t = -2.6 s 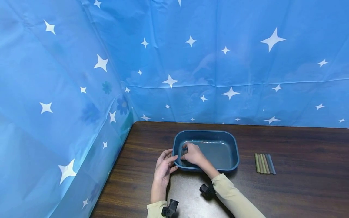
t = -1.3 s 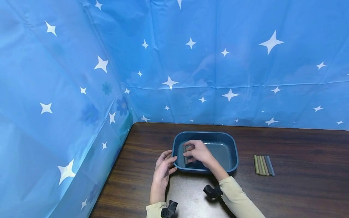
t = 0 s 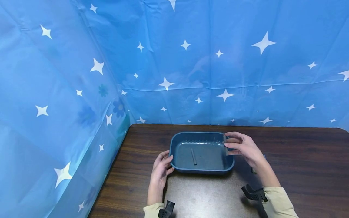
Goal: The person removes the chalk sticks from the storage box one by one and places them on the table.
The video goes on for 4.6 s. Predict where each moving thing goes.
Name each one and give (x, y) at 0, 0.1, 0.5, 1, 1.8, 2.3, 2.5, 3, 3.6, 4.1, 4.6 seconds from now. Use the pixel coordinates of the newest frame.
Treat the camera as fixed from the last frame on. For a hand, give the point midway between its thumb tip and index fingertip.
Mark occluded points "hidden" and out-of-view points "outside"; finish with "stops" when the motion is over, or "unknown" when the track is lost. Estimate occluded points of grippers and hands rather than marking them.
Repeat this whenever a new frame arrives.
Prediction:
gray chalk stick: (225, 145) (229, 145) (242, 146) (253, 147) (268, 156) (271, 163) stops
right hand: (217, 136) (220, 136) (232, 138) (243, 138) (257, 148) (260, 154) (259, 154) (260, 148) (235, 141) (217, 142) (199, 146)

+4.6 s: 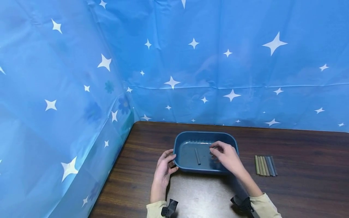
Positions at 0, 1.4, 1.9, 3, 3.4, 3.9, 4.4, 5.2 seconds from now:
blue-gray chalk stick: (197, 156) hidden hidden (179, 154) (180, 152) (187, 148) (201, 144) (232, 143)
right hand: (204, 145) (188, 145) (190, 146) (175, 148) (175, 146) (181, 142) (195, 137) (224, 135)

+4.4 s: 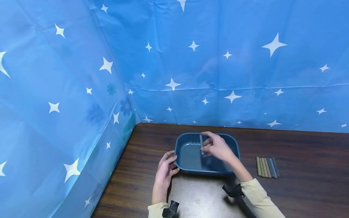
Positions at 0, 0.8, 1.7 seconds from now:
blue-gray chalk stick: (202, 145) (233, 144) (270, 158)
right hand: (195, 138) (225, 136) (261, 150)

